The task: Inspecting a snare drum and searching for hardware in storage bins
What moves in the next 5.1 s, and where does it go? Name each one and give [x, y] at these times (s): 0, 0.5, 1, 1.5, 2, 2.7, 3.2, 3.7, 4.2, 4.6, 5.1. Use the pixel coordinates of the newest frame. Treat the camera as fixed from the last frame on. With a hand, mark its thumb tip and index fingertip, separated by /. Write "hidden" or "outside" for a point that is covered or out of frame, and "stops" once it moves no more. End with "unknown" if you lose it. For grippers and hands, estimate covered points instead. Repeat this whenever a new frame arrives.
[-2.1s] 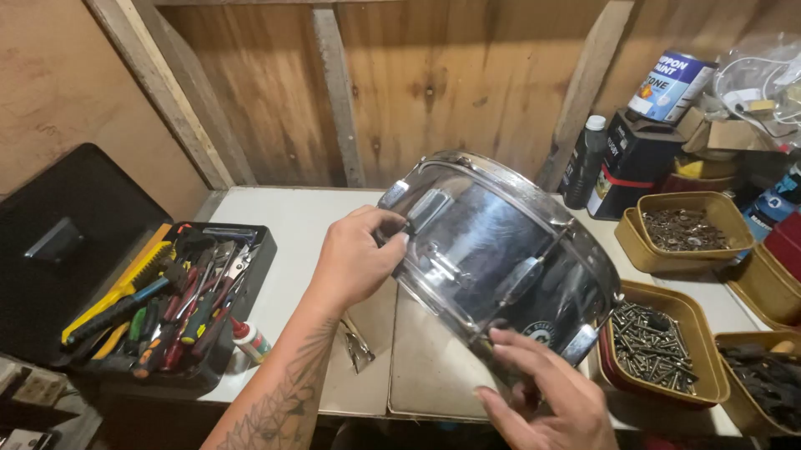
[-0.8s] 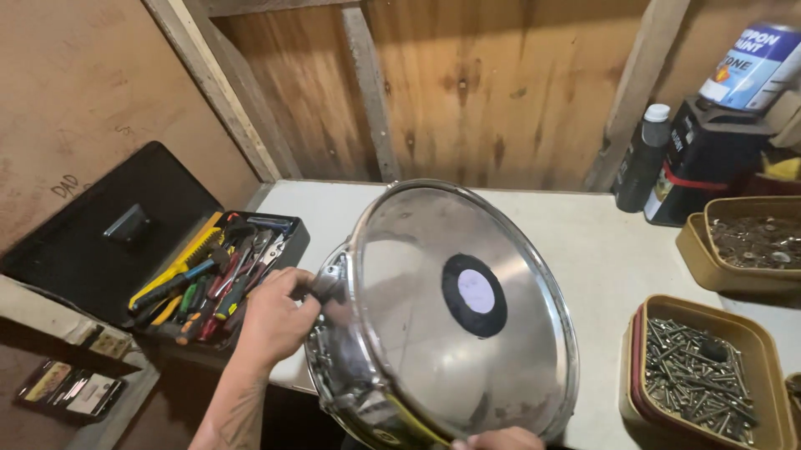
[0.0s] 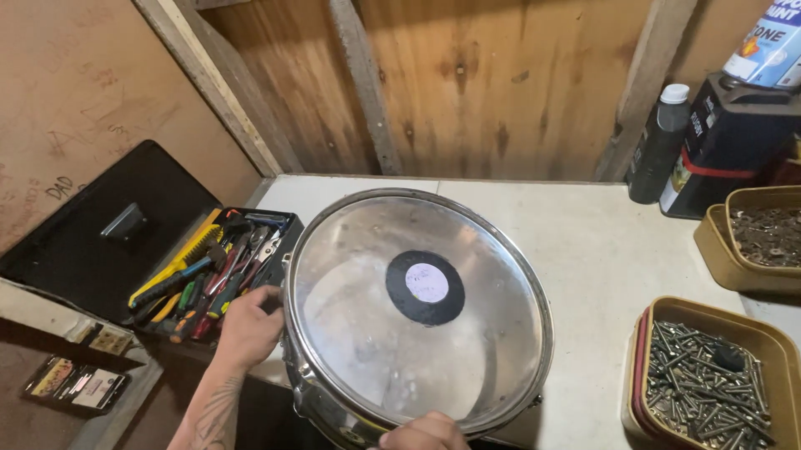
chrome snare drum: [416, 319] [420, 304] [414, 299] [416, 296] [451, 310] [484, 304] [484, 316] [499, 283] stops
left hand: [285, 309]/[290, 300] [291, 296]/[291, 292] [301, 299]/[300, 284] [302, 299]/[296, 284] [317, 305]/[323, 295] [385, 319]/[384, 305] [418, 385]/[416, 378] [418, 378]/[425, 372] [360, 344]/[356, 346] [416, 365]/[423, 357] [439, 363]/[448, 357]

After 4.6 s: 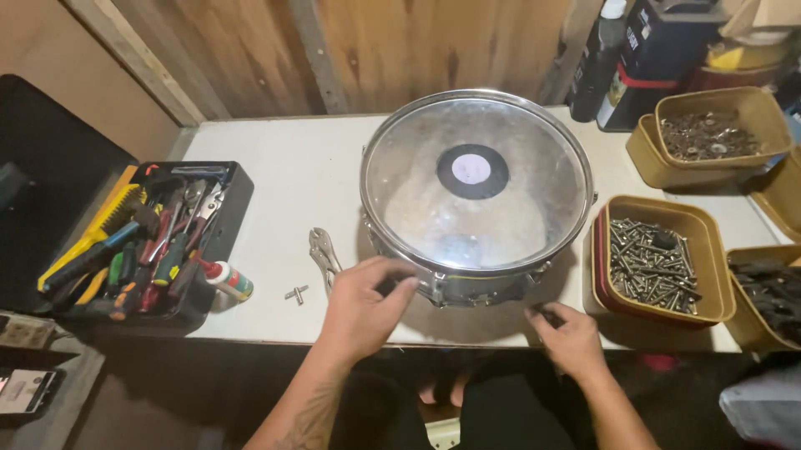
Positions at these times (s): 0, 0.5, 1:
left hand: [413, 279]/[417, 272] [433, 275]/[440, 268] [438, 277]/[440, 272]

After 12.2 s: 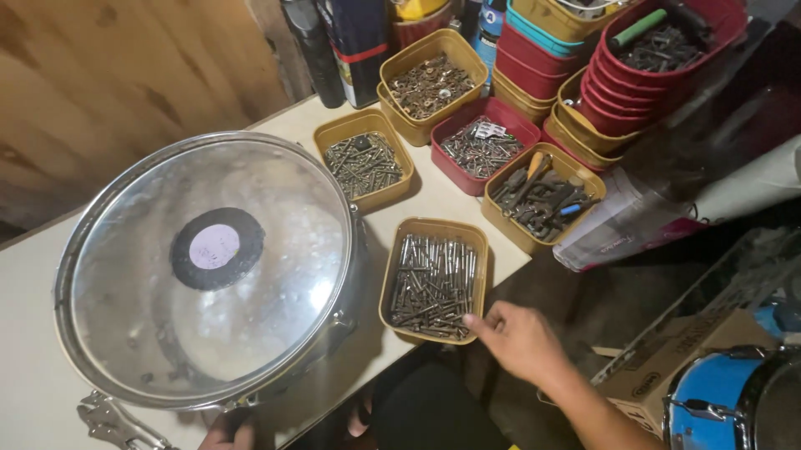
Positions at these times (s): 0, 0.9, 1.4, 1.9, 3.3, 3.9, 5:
metal tension rod: hidden hidden hidden hidden [290, 380] [219, 431] [216, 428]
left hand: [251, 411]/[263, 403] [251, 419]/[260, 411] [250, 419]/[258, 408] [251, 420]/[254, 404] [250, 418]/[257, 413] [248, 432]/[254, 424] [241, 445]/[251, 434]
right hand: [467, 317]/[493, 338] [445, 279]/[432, 269] [442, 296]/[425, 274] [441, 288]/[446, 279] [292, 391]/[290, 367] [224, 424]/[215, 423] [222, 424]/[212, 421]

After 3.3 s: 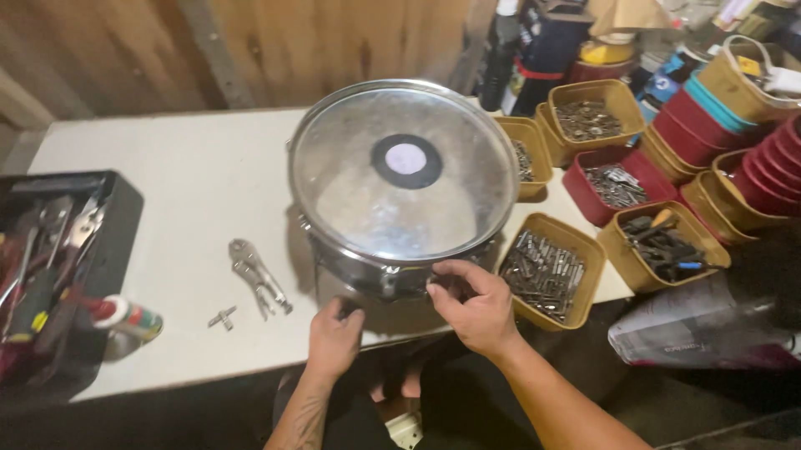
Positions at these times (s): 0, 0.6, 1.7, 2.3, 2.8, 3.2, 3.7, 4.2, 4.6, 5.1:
metal tension rod: [432, 280] [388, 282] [381, 280] [526, 258] [604, 293] [591, 285] [609, 275] [594, 266] [598, 269] [595, 273]
right hand: [431, 288]/[435, 270] [392, 279]/[391, 273] [385, 280]/[383, 273] [534, 258]/[540, 251] [614, 284]/[621, 281] [601, 276]/[604, 269] [609, 278]/[613, 268] [593, 274]/[592, 263] stops

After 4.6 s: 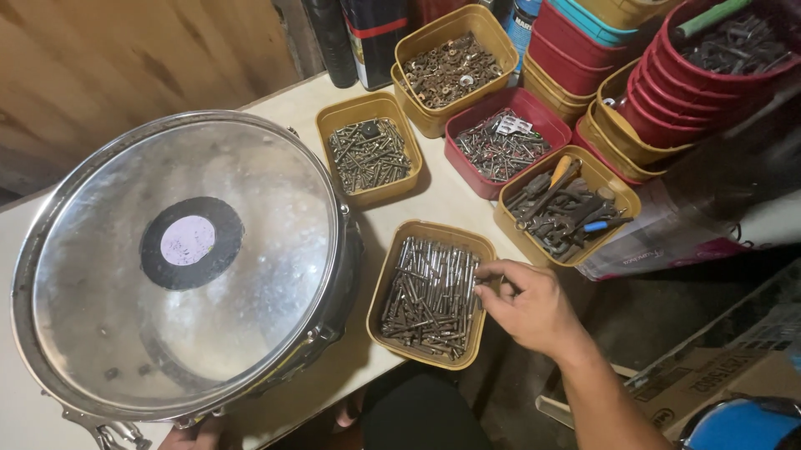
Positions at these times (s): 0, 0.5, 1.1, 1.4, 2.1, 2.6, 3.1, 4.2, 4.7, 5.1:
metal tension rod: [483, 281] [483, 283] [485, 279] [483, 277] hidden hidden hidden [452, 371] [393, 417] [376, 445]
metal tension rod: hidden hidden hidden hidden hidden hidden hidden hidden [376, 434] outside
left hand: [228, 417]/[227, 416] [222, 414]/[229, 425] [221, 407]/[223, 409] [222, 407]/[223, 409] [222, 413]/[225, 417] [225, 415]/[231, 435] [224, 406]/[228, 426] [271, 410]/[256, 401] [369, 417]/[365, 403] [359, 437]/[355, 421]
right hand: [483, 291]/[478, 278] [482, 290]/[477, 279] [484, 288]/[478, 277] [486, 286]/[475, 276] [488, 309]/[478, 292] [484, 329]/[481, 308] [469, 343]/[478, 318] [450, 377]/[441, 360] [396, 408]/[390, 384] [372, 433]/[368, 409]

